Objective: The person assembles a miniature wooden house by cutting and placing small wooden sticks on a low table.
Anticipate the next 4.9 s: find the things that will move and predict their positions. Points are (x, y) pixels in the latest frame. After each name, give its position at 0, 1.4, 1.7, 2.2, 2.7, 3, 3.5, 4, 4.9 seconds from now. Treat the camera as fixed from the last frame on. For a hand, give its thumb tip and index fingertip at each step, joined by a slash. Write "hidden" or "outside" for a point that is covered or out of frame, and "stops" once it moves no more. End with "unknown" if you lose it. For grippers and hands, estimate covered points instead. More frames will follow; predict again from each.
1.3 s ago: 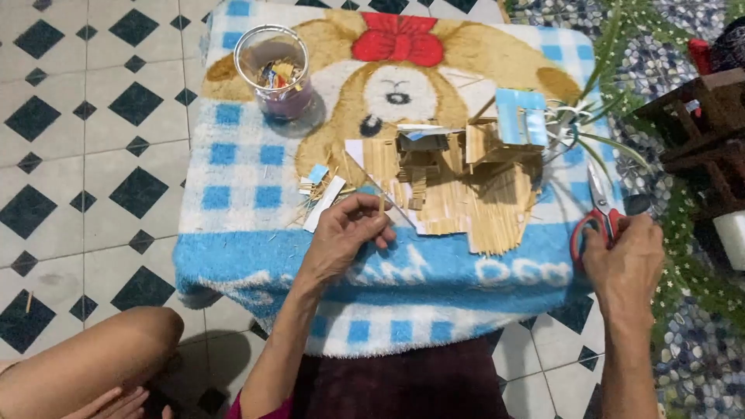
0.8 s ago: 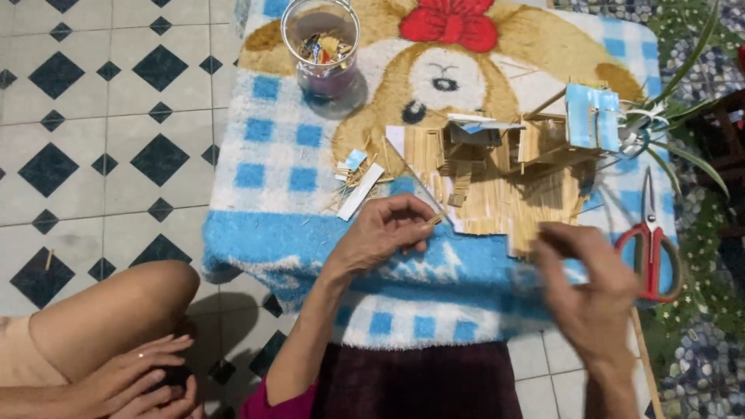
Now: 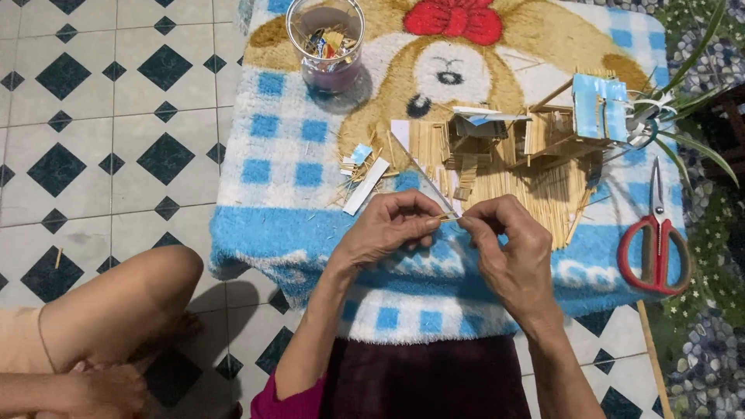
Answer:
small wooden stick panel piece: (442, 218) (429, 197) stops
thin toothpick: (455, 218) (478, 233) (468, 227) (460, 224) (460, 220) (459, 219) (455, 217) stops
left hand: (439, 227)/(439, 216) (425, 204)/(426, 196) stops
right hand: (465, 215)/(467, 222) (482, 248)/(488, 249) (475, 238)/(476, 246) (469, 236)/(470, 243) (468, 232)/(469, 240) (465, 230)/(467, 237) (462, 226)/(463, 233) (465, 226)/(466, 232) (457, 217)/(467, 220)

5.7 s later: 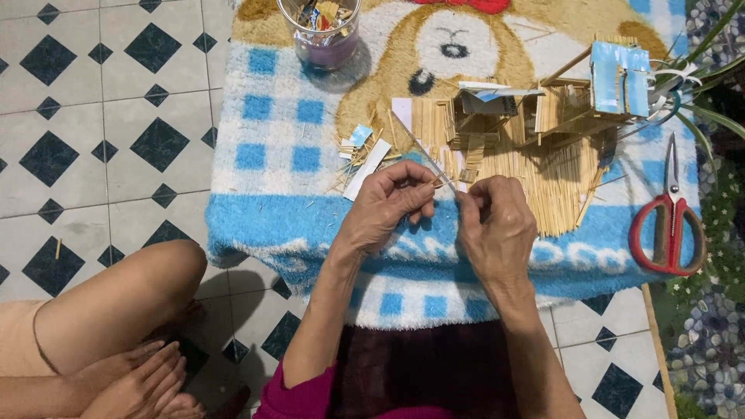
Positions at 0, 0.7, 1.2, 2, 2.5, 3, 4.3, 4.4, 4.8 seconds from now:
small wooden stick panel piece: (436, 183) (437, 183) (435, 184) (442, 196) (448, 210) (439, 190) stops
thin toothpick: (454, 191) (455, 190) (454, 194) (467, 202) (461, 227) (487, 228) (467, 214) stops
left hand: (434, 186)/(436, 181) (434, 185)/(435, 182) (431, 186)/(434, 183) (438, 202)/(441, 196) (448, 217)/(448, 207) (439, 198)/(438, 189) stops
right hand: (464, 191)/(472, 197) (469, 185)/(475, 195) (463, 195)/(475, 199) (490, 200)/(482, 196) (475, 231)/(474, 231) (496, 240)/(499, 247) (476, 227)/(476, 234) stops

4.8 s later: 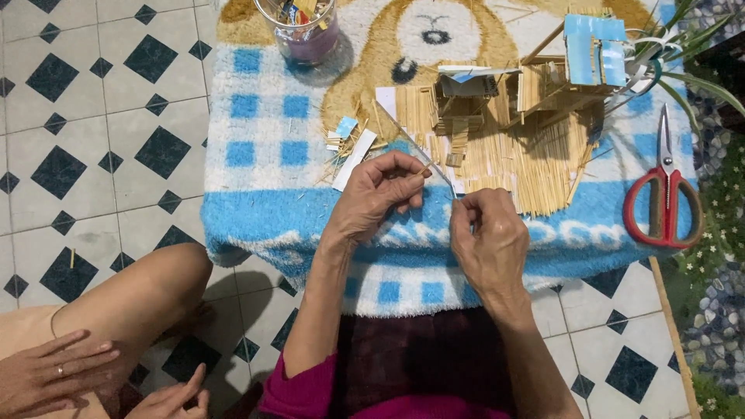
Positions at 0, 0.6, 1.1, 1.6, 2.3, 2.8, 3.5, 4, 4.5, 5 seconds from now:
small wooden stick panel piece: (426, 172) (426, 172) (427, 173) (426, 172) (428, 173) (428, 174) (432, 185) (436, 184) (429, 178) (429, 179)
thin toothpick: (453, 192) (452, 188) (451, 186) (451, 187) (450, 187) (447, 183) (440, 178) (447, 176) (486, 173) (452, 216)
left hand: (424, 179)/(425, 171) (424, 178)/(425, 171) (424, 179)/(425, 171) (424, 180)/(425, 172) (425, 182)/(426, 174) (425, 182)/(426, 174) (434, 196)/(433, 183) (432, 194)/(431, 181) (428, 185)/(429, 177) (426, 184)/(427, 178)
right hand: (463, 204)/(462, 211) (461, 199)/(462, 206) (461, 195)/(461, 202) (461, 196)/(464, 202) (456, 189)/(461, 192) (454, 184)/(461, 189) (436, 186)/(443, 183) (451, 178)/(454, 177) (498, 163)/(500, 169) (458, 209)/(457, 211)

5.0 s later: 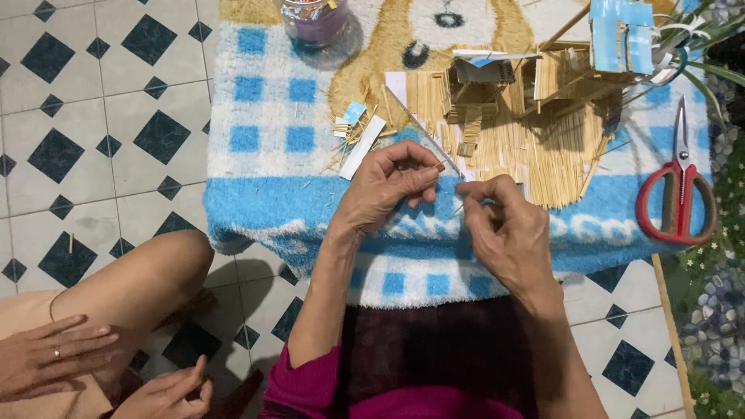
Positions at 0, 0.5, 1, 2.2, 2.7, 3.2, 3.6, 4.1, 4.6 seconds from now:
small wooden stick panel piece: (440, 168) (440, 169) (441, 171) (441, 169) (440, 169) (440, 168) (434, 168) (417, 141) (429, 140)
thin toothpick: (462, 207) (456, 203) (461, 209) (463, 208) (464, 200) (466, 203) (498, 239) (537, 236) (527, 232)
left hand: (437, 173)/(437, 167) (436, 173)/(437, 167) (438, 176)/(439, 167) (437, 174)/(437, 168) (437, 176)/(438, 167) (435, 173)/(436, 165) (435, 175)/(434, 170) (435, 163)/(430, 146) (444, 151)/(443, 141)
right hand: (470, 199)/(468, 202) (463, 192)/(462, 195) (473, 195)/(468, 193) (477, 190)/(469, 183) (471, 186)/(468, 185) (477, 187)/(472, 184) (513, 219)/(514, 208) (547, 244)/(556, 237) (536, 255)/(546, 258)

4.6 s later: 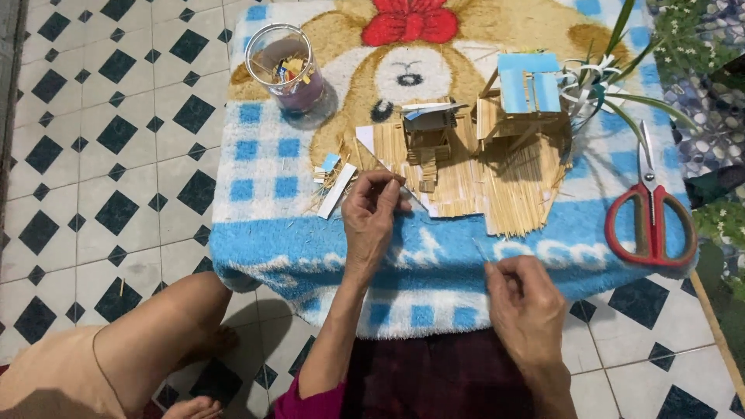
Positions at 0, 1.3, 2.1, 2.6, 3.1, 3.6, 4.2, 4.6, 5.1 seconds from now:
small wooden stick panel piece: (400, 180) (375, 227) stops
thin toothpick: (481, 253) hidden (437, 287) (441, 279) (493, 257) (490, 246) (492, 245) (509, 252) (500, 249)
left hand: (398, 187)/(399, 180) (400, 307)/(410, 284) (415, 283)/(422, 284) (254, 215)/(260, 211) (332, 210)/(333, 203) (335, 213)/(332, 202) (110, 198)/(15, 213) (55, 159)/(49, 174) (306, 211)/(267, 185)
right hand: (490, 272)/(499, 275) (440, 334)/(440, 334) (453, 307)/(453, 307) (461, 310)/(462, 311) (497, 282)/(495, 280) (493, 265)/(494, 265) (496, 271)/(495, 267) (510, 270)/(510, 269) (503, 264)/(504, 268)

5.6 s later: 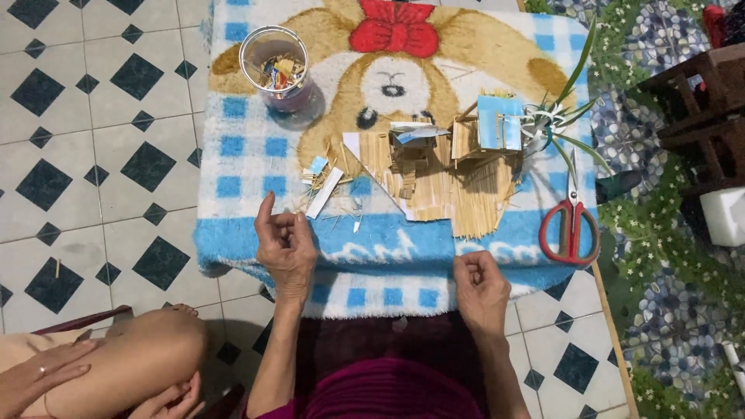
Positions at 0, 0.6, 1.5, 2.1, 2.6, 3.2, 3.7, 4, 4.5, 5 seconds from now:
thin toothpick: (458, 249) (462, 248) (457, 252) (392, 297) (405, 297) hidden hidden hidden hidden hidden
white cardboard strip: (325, 193) (325, 193) (325, 193) (325, 193) (325, 193) (325, 193) (332, 181) (338, 187) (315, 182) (326, 177)
left hand: (297, 214)/(270, 195) (299, 214)/(272, 195) (302, 220)/(273, 197) (389, 285)/(393, 283) (390, 308)/(397, 307) (302, 222)/(303, 215) (314, 214)/(314, 211) (317, 211)/(317, 209) (292, 187)/(288, 181) (309, 203)/(308, 198)
right hand: (459, 262)/(458, 268) (462, 260)/(461, 269) (459, 269)/(460, 272) (408, 314)/(410, 312) (414, 304)/(417, 303) (465, 309)/(474, 321) stops

